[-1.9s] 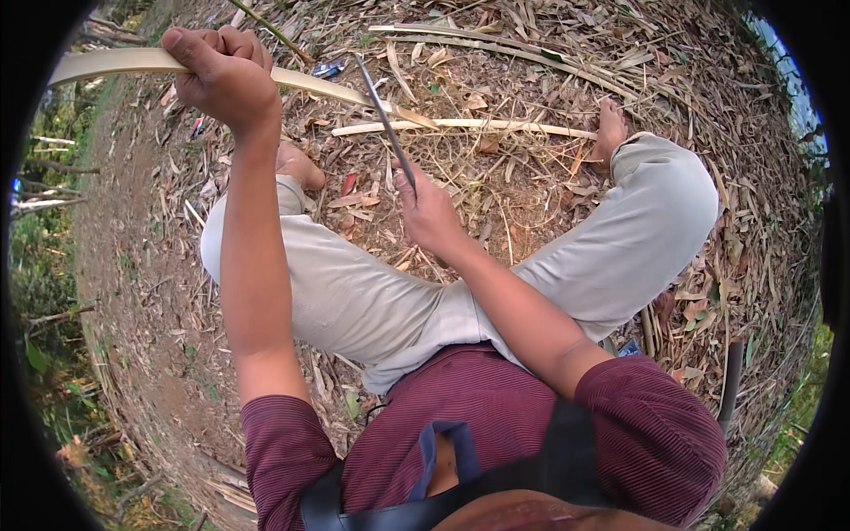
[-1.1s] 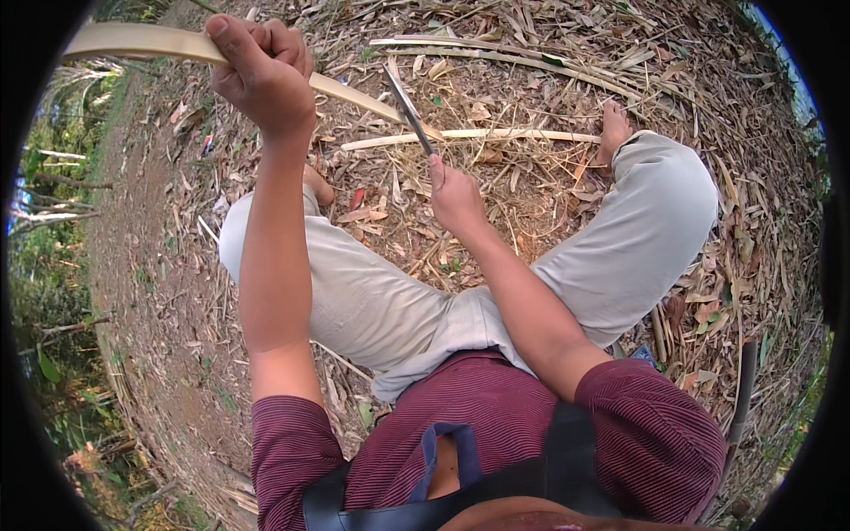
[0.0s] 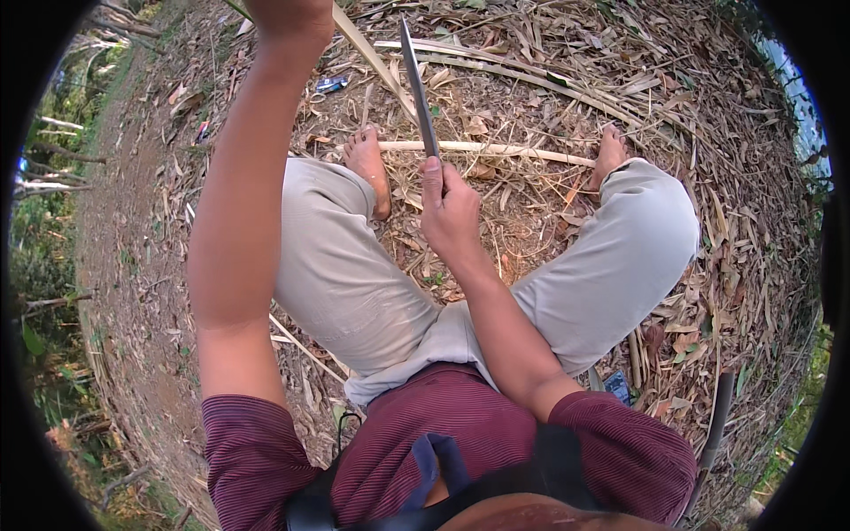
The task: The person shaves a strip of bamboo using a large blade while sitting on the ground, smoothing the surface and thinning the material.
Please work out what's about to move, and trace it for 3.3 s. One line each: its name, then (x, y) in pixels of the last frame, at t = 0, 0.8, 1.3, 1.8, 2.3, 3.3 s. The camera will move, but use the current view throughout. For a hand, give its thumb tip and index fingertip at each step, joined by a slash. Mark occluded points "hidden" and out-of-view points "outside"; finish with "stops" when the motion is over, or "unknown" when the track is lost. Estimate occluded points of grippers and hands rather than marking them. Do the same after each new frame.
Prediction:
long pale bamboo strip: (343, 21) (377, 69) (379, 77) (386, 93) (382, 105) (367, 65)
large steel machete: (426, 126) (441, 128) (452, 101) (481, 75) (534, 99) (434, 170)
right hand: (430, 161)/(427, 176) (443, 161)/(435, 183) (453, 154)/(445, 168) (460, 135)/(452, 144) (474, 149)/(456, 156) (427, 186)/(428, 206)

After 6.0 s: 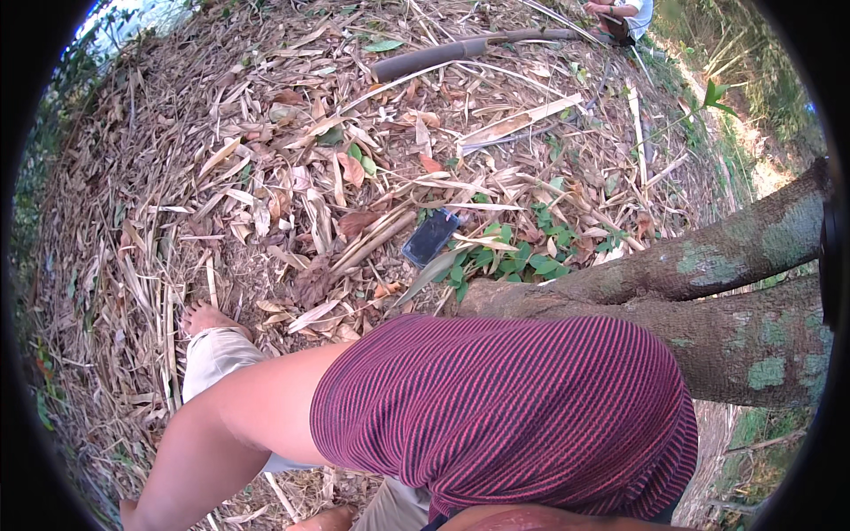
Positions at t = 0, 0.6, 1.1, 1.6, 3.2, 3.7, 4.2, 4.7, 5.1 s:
left hand: (201, 475)/(227, 482) outside unknown

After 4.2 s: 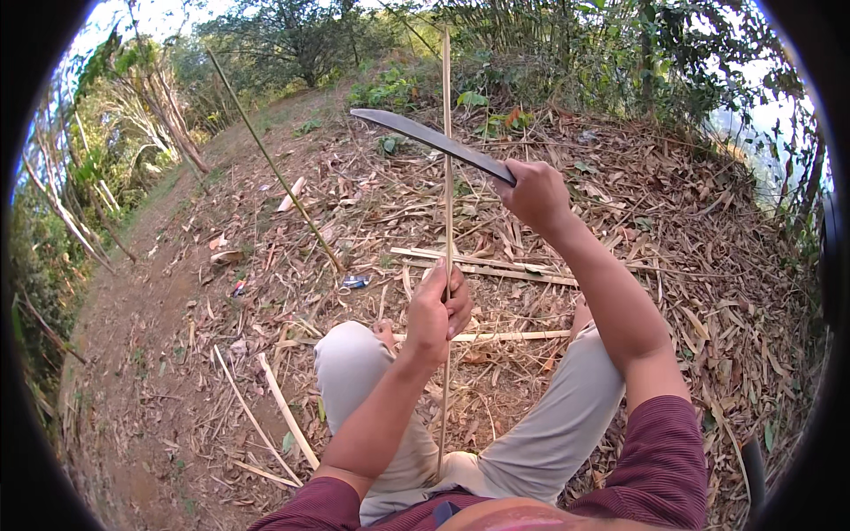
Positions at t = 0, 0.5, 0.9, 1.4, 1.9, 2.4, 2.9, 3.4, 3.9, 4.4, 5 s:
long pale bamboo strip: (449, 259) (436, 264) (451, 260) (470, 266) (465, 266) (418, 250) (424, 262) (424, 264) (436, 261) (404, 261) (435, 258)
large steel machete: (465, 154) (433, 195) (456, 160) (460, 165) (464, 166) (524, 150) (416, 241) (419, 227) (510, 132) (481, 191) (509, 256)
left hand: (436, 260)/(452, 286) (430, 263)/(447, 288) (440, 263)/(456, 288) (457, 273)/(470, 299) (453, 274)/(466, 302) (411, 253)/(427, 268) (422, 261)/(437, 276) (425, 270)/(438, 285) (437, 268)/(449, 286) (393, 261)/(423, 281) (443, 267)/(453, 288)
right hand: (488, 188)/(500, 190) (475, 212)/(486, 211) (485, 189)/(491, 188) (501, 178)/(507, 176) (509, 144)/(518, 148) (538, 177)/(546, 183) (465, 230)/(463, 220) (470, 204)/(476, 202) (503, 159)/(511, 165) (505, 213)/(514, 213) (538, 265)/(544, 261)

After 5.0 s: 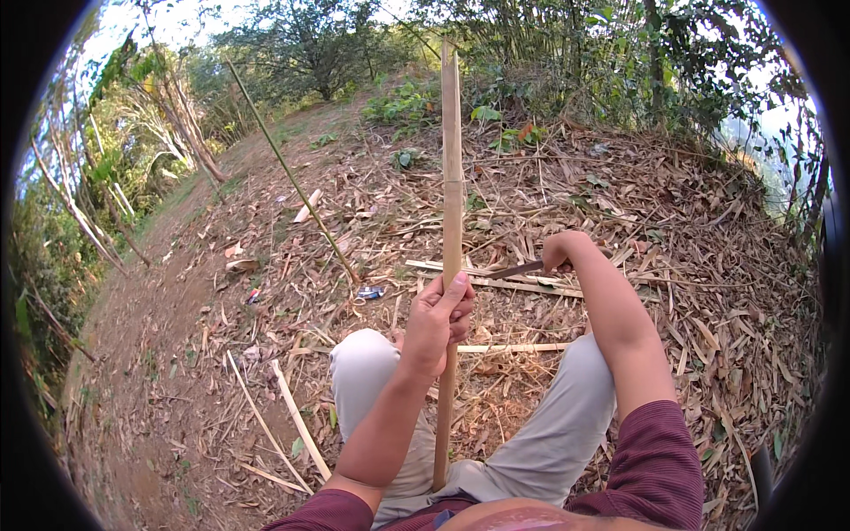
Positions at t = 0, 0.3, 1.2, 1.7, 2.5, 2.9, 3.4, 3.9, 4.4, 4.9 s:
long pale bamboo strip: (452, 265) (455, 266) (458, 263) (459, 265) (458, 264) (459, 266) (388, 260) (409, 258) (424, 251) (434, 242)
large steel machete: (523, 268) (542, 284) (549, 278) (551, 281) (548, 283) (549, 285) (497, 182) (438, 148) (405, 229) (416, 213)
left hand: (459, 274)/(468, 295) (461, 276)/(471, 296) (466, 275)/(474, 295) (464, 277)/(476, 297) (463, 278)/(476, 298) (463, 278)/(475, 298) (399, 263)/(415, 268) (407, 203)/(421, 216) (433, 237)/(440, 243) (445, 236)/(442, 234)
right hand: (552, 276)/(558, 273) (558, 283)/(566, 276) (568, 284)/(564, 277) (566, 285)/(565, 280) (565, 287)/(565, 283) (566, 282)/(564, 278) (524, 210)/(523, 200) (489, 203)/(483, 180) (464, 230)/(471, 221) (463, 221)/(470, 220)

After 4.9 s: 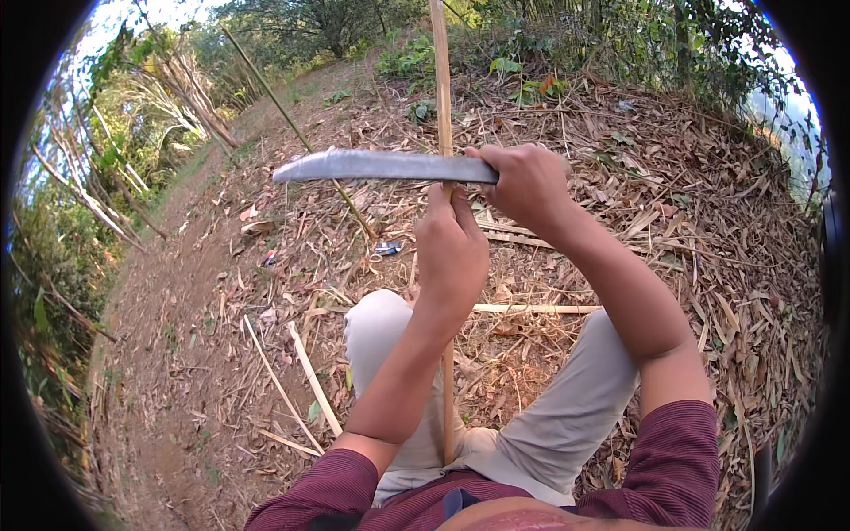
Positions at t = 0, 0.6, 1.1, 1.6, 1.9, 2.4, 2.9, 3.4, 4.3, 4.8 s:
long pale bamboo strip: (448, 199) (463, 202) (447, 192) (428, 219) (434, 200) (426, 196) (399, 216) (417, 236) (430, 221) (419, 225)
large steel machete: (428, 167) (428, 175) (488, 67) (397, 209) (430, 119) (408, 180) (496, 112) (454, 187) (439, 179) (425, 181)
left hand: (459, 192)/(456, 189) (474, 193)/(473, 200) (458, 200)/(453, 207) (442, 204)/(443, 209) (457, 205)/(446, 211) (442, 204)/(428, 202) (389, 183)/(416, 196) (408, 186)/(420, 203) (410, 176)/(439, 212) (389, 174)/(425, 214)
right hand: (480, 176)/(488, 175) (496, 162)/(502, 162) (502, 117)/(505, 120) (451, 188)/(459, 188) (476, 159)/(484, 157) (460, 170)/(462, 164) (518, 145)/(528, 149) (497, 197)/(503, 189) (490, 181)/(486, 164) (463, 193)/(461, 161)

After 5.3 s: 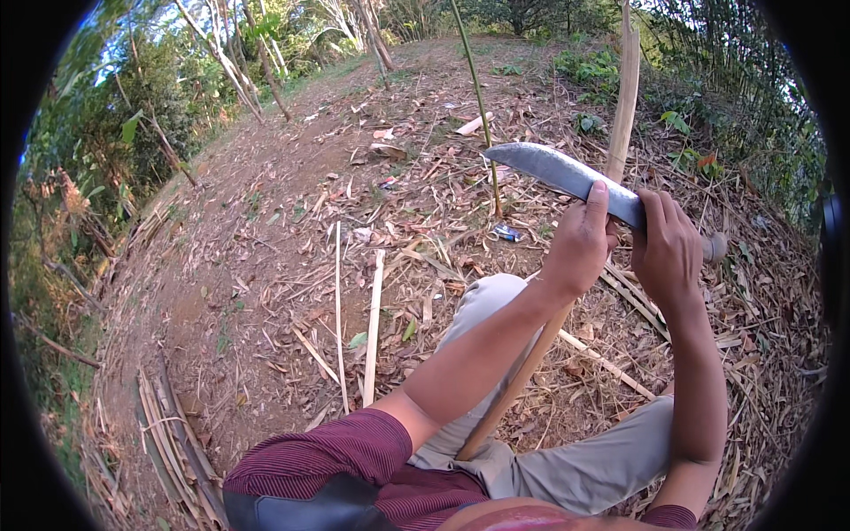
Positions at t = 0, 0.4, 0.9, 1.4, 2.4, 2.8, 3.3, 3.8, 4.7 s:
long pale bamboo strip: (598, 232) (623, 235) (620, 269) (601, 260) (636, 258) (636, 242) (620, 260) (556, 167) (567, 360)
large steel machete: (606, 194) (625, 196) (618, 207) (592, 210) (625, 194) (627, 197) (734, 178) (711, 166) (608, 284)
left hand: (595, 178)/(602, 236) (658, 218)/(653, 218) (663, 219)/(655, 233) (651, 222)/(643, 242) (662, 238)/(655, 250) (652, 234)/(643, 241) (646, 222)/(646, 248) (608, 85)/(622, 107) (645, 296)/(650, 284)
right hand: (637, 219)/(644, 196) (648, 214)/(659, 218) (642, 222)/(652, 226) (632, 225)/(636, 220) (665, 225)/(670, 224) (665, 222)/(666, 218) (723, 219)/(727, 236) (699, 205)/(702, 229) (644, 296)/(656, 287)

